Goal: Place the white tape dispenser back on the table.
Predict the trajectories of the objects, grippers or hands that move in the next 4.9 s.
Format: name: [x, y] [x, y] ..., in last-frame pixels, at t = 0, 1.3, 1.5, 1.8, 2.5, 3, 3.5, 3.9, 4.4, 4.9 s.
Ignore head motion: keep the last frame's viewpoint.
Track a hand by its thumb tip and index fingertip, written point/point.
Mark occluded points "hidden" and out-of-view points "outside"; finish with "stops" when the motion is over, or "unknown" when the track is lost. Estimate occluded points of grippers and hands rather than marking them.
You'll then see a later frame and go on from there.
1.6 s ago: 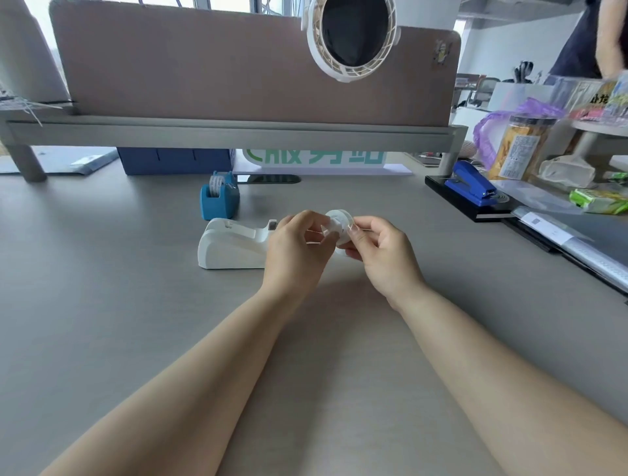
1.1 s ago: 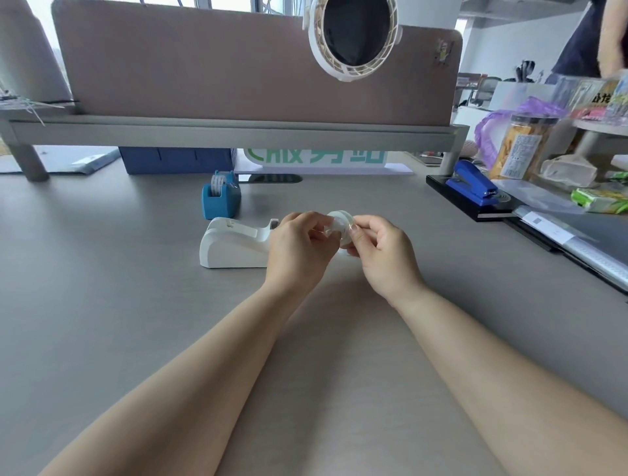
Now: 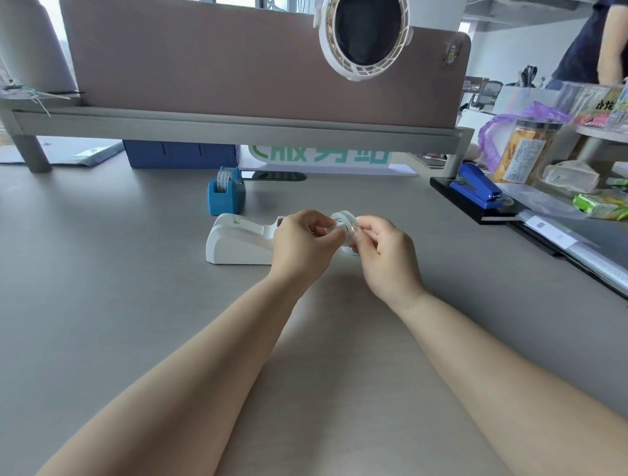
clear tape roll with white hub: [343, 227] [347, 226] [343, 227] [345, 228] [346, 230] [343, 219] [344, 220] [342, 222] [332, 225] [237, 208]
left hand: [343, 223]/[338, 224] [348, 228]/[337, 220] [345, 226]/[330, 207] [347, 229]/[336, 218] [348, 228]/[339, 225] [332, 214]/[335, 219] [332, 211]/[337, 218] [333, 210]/[332, 217] [249, 220]/[251, 216] [234, 239]/[221, 210]
right hand: [355, 229]/[350, 222] [362, 225]/[353, 216] [361, 224]/[353, 215] [354, 226]/[353, 212] [356, 225]/[354, 214] [361, 220]/[360, 202] [355, 228]/[357, 207] [347, 237]/[358, 196] [342, 225]/[345, 222] [248, 205]/[252, 200]

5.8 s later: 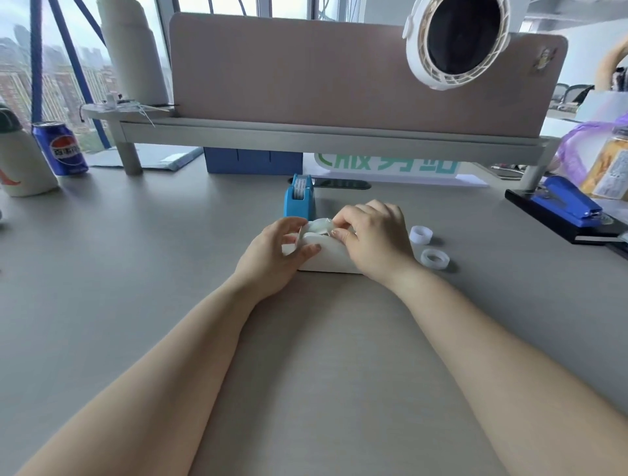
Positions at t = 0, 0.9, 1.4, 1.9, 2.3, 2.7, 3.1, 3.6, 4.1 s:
white tape dispenser: [327, 253] [328, 253] [330, 253] [329, 253] [329, 256] [331, 257] [335, 255] [340, 254] [341, 255]
left hand: [319, 243]/[308, 221] [319, 244]/[308, 221] [319, 246]/[318, 220] [320, 246]/[316, 223] [328, 249]/[319, 226] [334, 253]/[321, 224] [327, 249]/[318, 224] stops
right hand: [334, 227]/[338, 226] [338, 228]/[344, 234] [338, 221]/[338, 212] [328, 223]/[327, 209] [327, 216]/[329, 217] [332, 216]/[334, 227] [363, 208]/[360, 215] [398, 216]/[395, 223] [396, 237]/[401, 255]

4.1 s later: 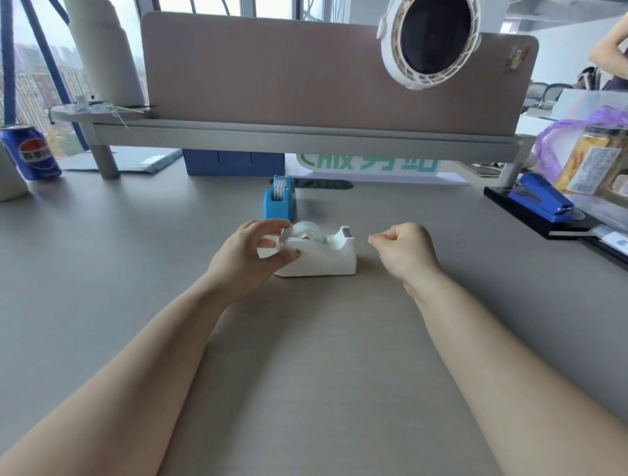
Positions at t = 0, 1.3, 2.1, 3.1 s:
white tape dispenser: [316, 256] [314, 256] [311, 259] [309, 202]
clear tape roll with white hub: [306, 234] [305, 233] [307, 239] [309, 192]
left hand: [301, 251]/[296, 226] [300, 249]/[291, 224] [304, 254]/[289, 239] [282, 213]/[261, 185]
right hand: [373, 236]/[379, 254] [324, 248]/[327, 242] [306, 262]/[323, 241] [293, 217]/[312, 204]

